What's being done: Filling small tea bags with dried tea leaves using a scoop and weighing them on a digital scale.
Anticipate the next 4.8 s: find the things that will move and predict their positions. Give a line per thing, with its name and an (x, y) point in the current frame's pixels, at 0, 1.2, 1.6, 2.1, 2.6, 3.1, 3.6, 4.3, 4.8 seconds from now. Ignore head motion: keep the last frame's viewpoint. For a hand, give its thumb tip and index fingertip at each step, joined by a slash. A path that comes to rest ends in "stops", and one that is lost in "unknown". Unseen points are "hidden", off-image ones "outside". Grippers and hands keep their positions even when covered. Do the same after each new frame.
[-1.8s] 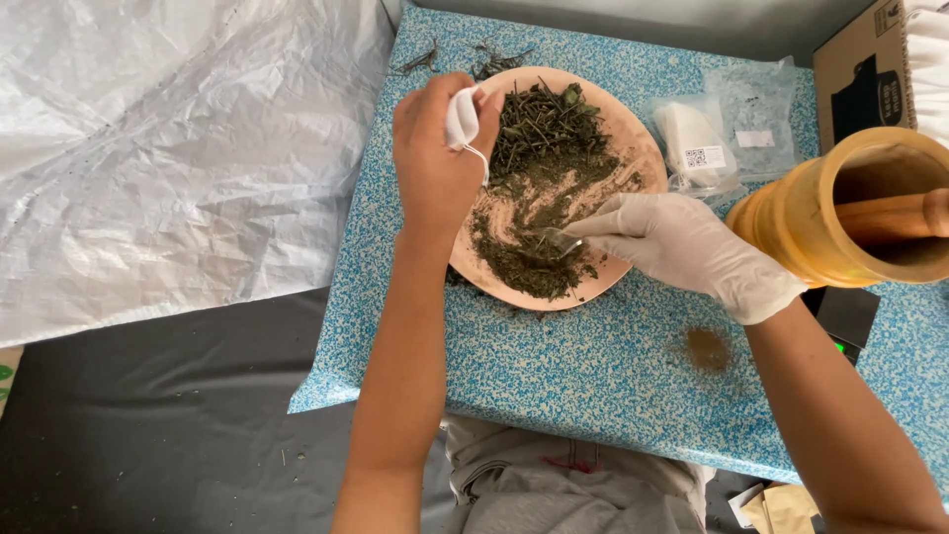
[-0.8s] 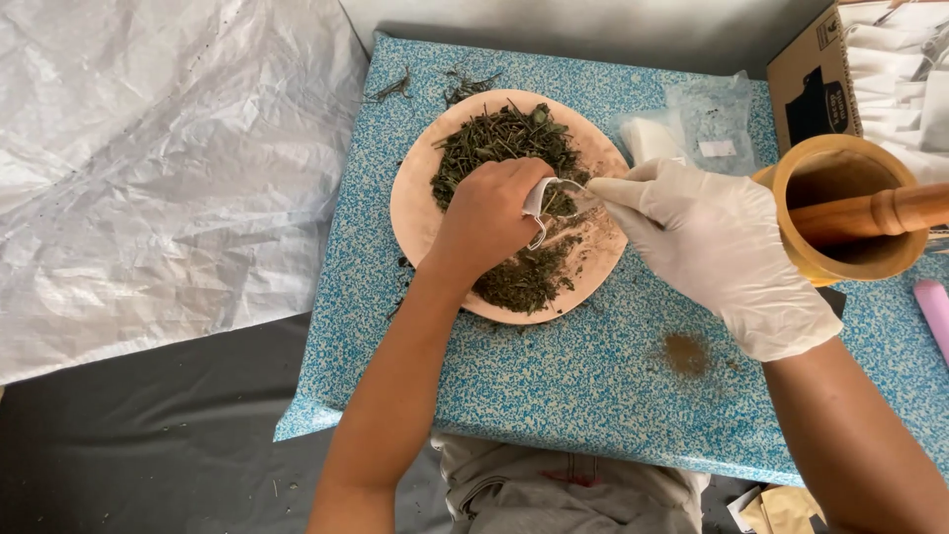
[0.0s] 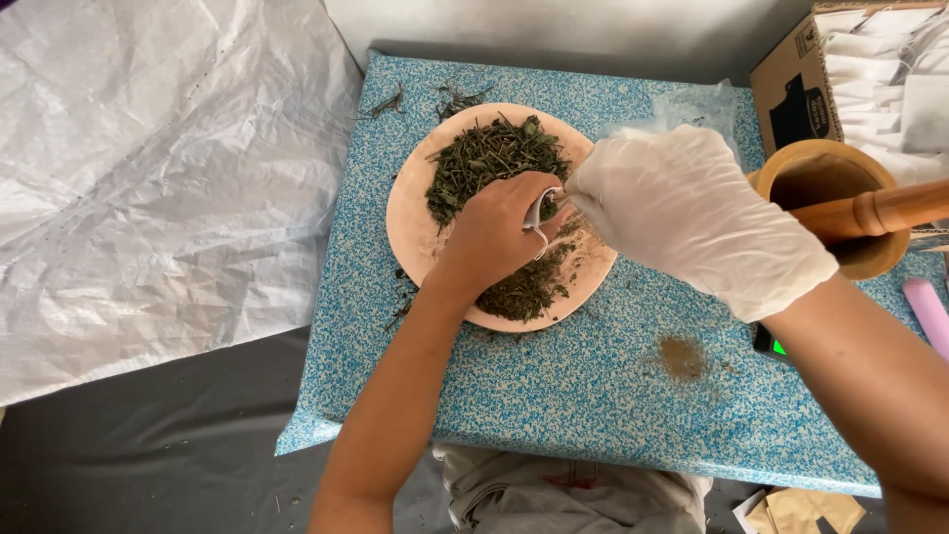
clear plastic spoon: (555, 199) (551, 188) (592, 202) (572, 212) (553, 222) stops
small white drawstring tea bag: (537, 211) (537, 204) (519, 187) (531, 227) (558, 197) (569, 192) (633, 253) (835, 301) (822, 305)
left hand: (561, 219)/(560, 190) (564, 218)/(553, 183) (555, 187)/(542, 186) (548, 196)/(567, 144) (551, 195)/(563, 151) (558, 186)/(559, 179) (624, 247)/(623, 232) (735, 301)/(743, 246) (717, 286)/(722, 249)
right hand: (574, 186)/(617, 207) (640, 167)/(634, 187) (651, 187)/(660, 198) (593, 192)/(587, 164) (580, 187)/(583, 176) (577, 179)/(586, 169) (640, 254)/(664, 216) (894, 287)/(890, 269) (935, 291)/(920, 271)

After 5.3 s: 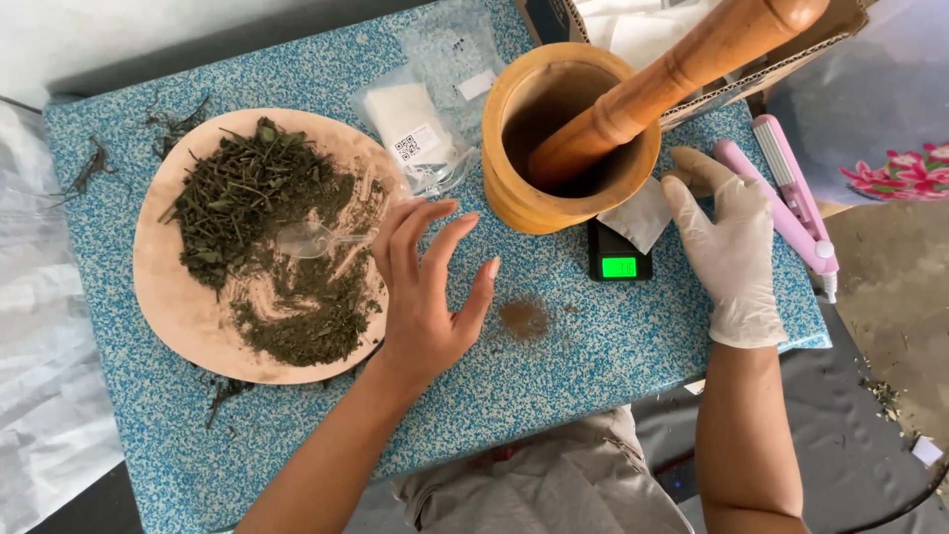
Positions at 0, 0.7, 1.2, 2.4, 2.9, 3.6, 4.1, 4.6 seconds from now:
small white drawstring tea bag: (638, 214) (683, 203) (654, 25) hidden hidden hidden hidden hidden
small white drawstring tea bag: hidden hidden hidden hidden hidden (405, 149) (417, 176) (332, 224)
clear plastic packet of empty tea bags: (411, 128) (411, 128) (411, 128) (404, 113) (398, 105) (385, 128) (393, 115) (395, 133)
left hand: (496, 261)/(474, 222) (496, 260)/(482, 224) (485, 267)/(484, 235) (413, 165)/(421, 141) (395, 166)/(410, 142) (379, 152)/(390, 122) (396, 164)/(388, 107) (360, 222)/(373, 204)
right hand: (665, 179)/(675, 151) (694, 187)/(710, 175) (673, 39)/(641, 12) (448, 180)/(442, 141) (451, 181)/(442, 154) (414, 179)/(417, 167) (463, 187)/(461, 182) (383, 200)/(373, 184)

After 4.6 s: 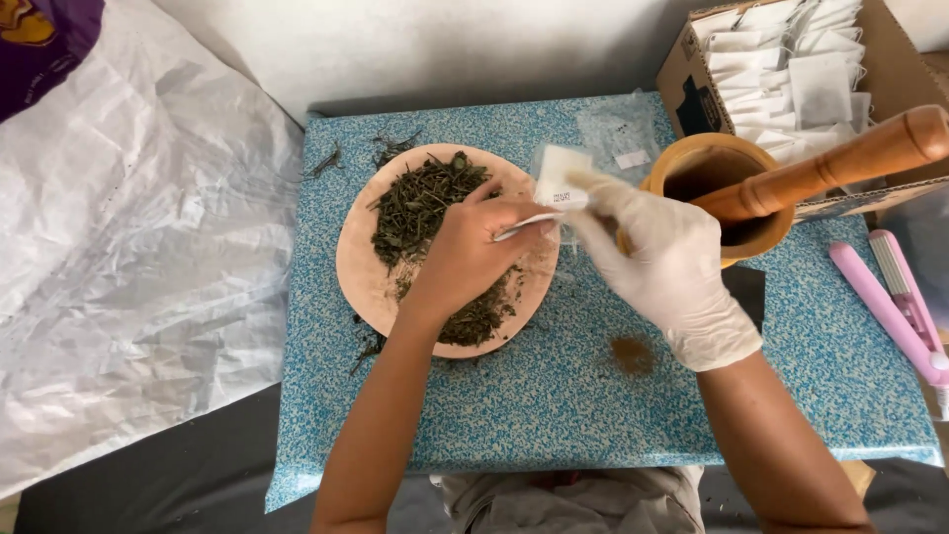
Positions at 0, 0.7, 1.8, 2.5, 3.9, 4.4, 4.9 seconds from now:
clear plastic spoon: (466, 245) (466, 245) (466, 245) hidden (509, 290) (466, 308) (476, 273)
small white drawstring tea bag: (531, 224) (522, 240) (529, 263) (524, 252) (361, 213) (379, 215) (404, 220)
left hand: (547, 229)/(558, 219) (541, 238)/(538, 230) (553, 265)/(565, 239) (544, 255)/(548, 228) (389, 198)/(376, 205) (406, 202)/(393, 204) (434, 215)/(420, 216)
right hand: (581, 212)/(578, 200) (542, 243)/(544, 230) (531, 259)/(533, 252) (536, 265)/(524, 258) (543, 276)/(565, 316) (478, 314)/(473, 298) (494, 280)/(484, 263)

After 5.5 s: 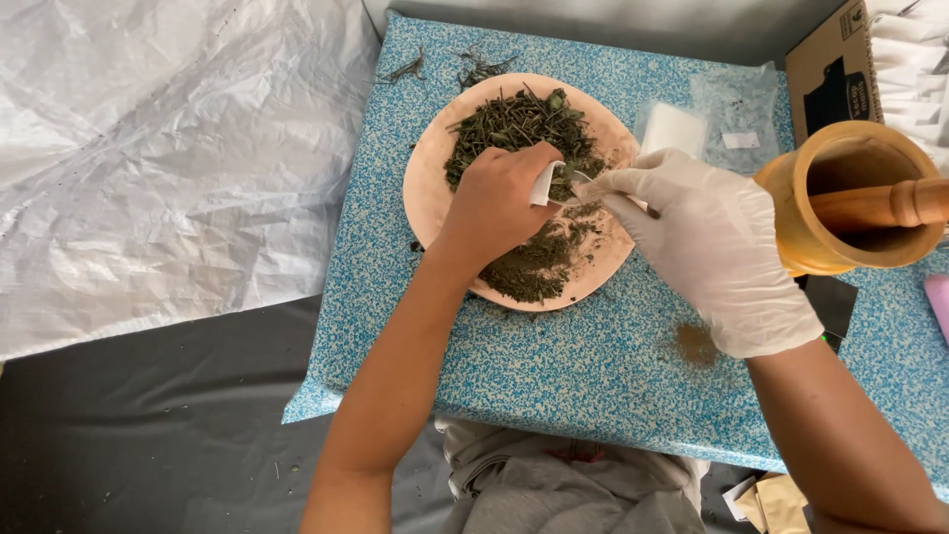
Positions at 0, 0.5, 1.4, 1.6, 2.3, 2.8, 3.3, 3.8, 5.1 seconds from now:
clear plastic spoon: (572, 188) (562, 163) (624, 103) (634, 97) (701, 81) (584, 188) (577, 195) (547, 257) (534, 264)
small white drawstring tea bag: (544, 184) (545, 172) (520, 155) (528, 166) (576, 201) (566, 204) (558, 210) (414, 131) (427, 133)
left hand: (559, 203)/(557, 168) (581, 184)/(564, 160) (565, 159)/(555, 158) (552, 140)/(571, 158) (615, 230)/(604, 210) (617, 227)/(605, 216) (607, 232)/(591, 218) (473, 123)/(447, 122) (480, 125)/(455, 126)
right hand: (603, 195)/(593, 184) (655, 122)/(656, 156) (708, 83)/(708, 115) (674, 101)/(683, 92) (649, 137)/(658, 123) (574, 171)/(596, 154) (575, 182)/(591, 165) (593, 269)/(575, 245) (565, 274)/(552, 248)

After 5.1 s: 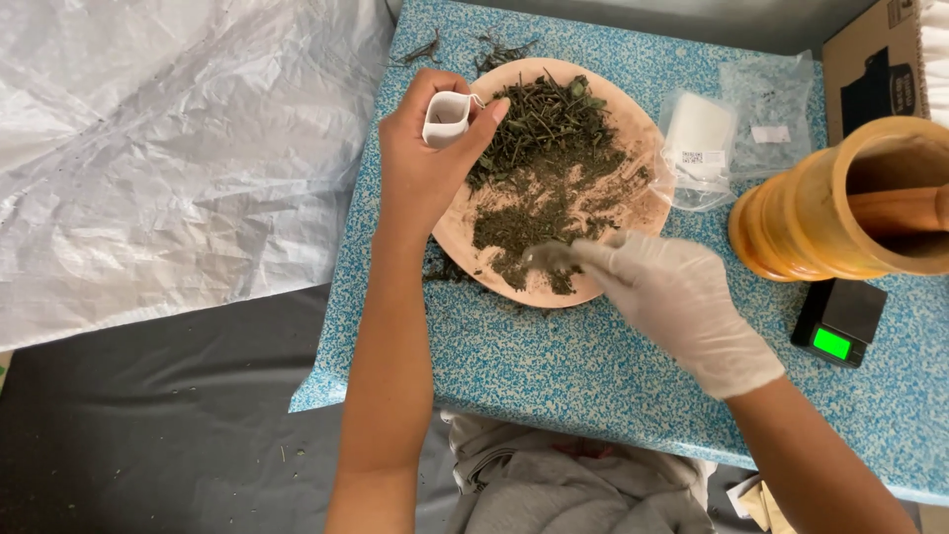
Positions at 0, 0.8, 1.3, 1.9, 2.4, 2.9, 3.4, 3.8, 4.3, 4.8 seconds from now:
clear plastic spoon: (552, 257) (631, 194) (541, 241) (601, 186) (586, 189) (569, 178) (600, 151) (585, 179) (545, 191) (509, 203)
small white drawstring tea bag: (446, 117) (454, 120) (461, 121) (548, 164) (565, 179) (562, 182) (567, 166) (493, 117) (610, 215) (689, 236)
left hand: (503, 110)/(476, 111) (508, 111)/(481, 110) (510, 113)/(485, 110) (560, 175)/(559, 153) (563, 190)/(572, 161) (603, 187)/(586, 170) (605, 180)/(594, 131) (539, 111)/(534, 82) (708, 193)/(739, 151) (762, 269)/(764, 197)
right hand: (584, 268)/(571, 241) (648, 207)/(679, 240) (563, 262)/(548, 235) (640, 209)/(634, 178) (633, 198)/(612, 184) (604, 156)/(629, 181) (699, 118)/(705, 151) (620, 182)/(625, 198) (664, 234)/(682, 199) (752, 249)/(771, 233)

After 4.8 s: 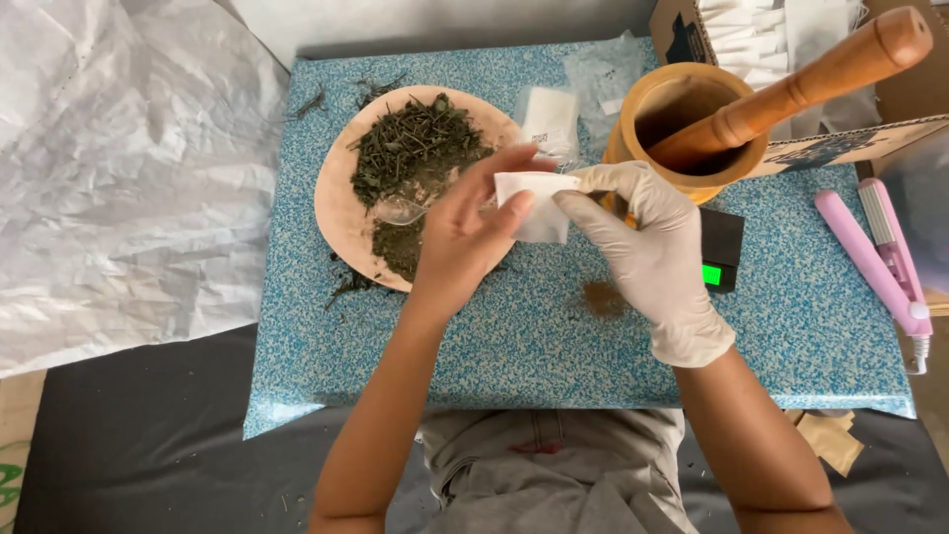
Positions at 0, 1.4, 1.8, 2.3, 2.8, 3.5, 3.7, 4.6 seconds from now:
small white drawstring tea bag: (535, 205) (732, 229) (732, 229) (765, 199) (775, 103) (784, 64) stops
clear plastic packet of empty tea bags: (549, 123) (549, 123) (549, 123) (549, 123) (549, 123) (550, 119) (546, 109) (567, 101)
left hand: (530, 207)/(538, 153) (597, 217)/(605, 193) (601, 237)/(612, 208) (597, 235)/(610, 212) (582, 233)/(594, 208) (536, 144)/(537, 136) (538, 133)/(539, 125) (549, 123)/(554, 105)
right hand: (552, 198)/(566, 182) (821, 206)/(823, 192) (784, 202)/(786, 199) (812, 189)/(817, 180) (876, 98)/(821, 78) (546, 198)/(535, 170) (565, 158)/(553, 128) (580, 155)/(568, 142)

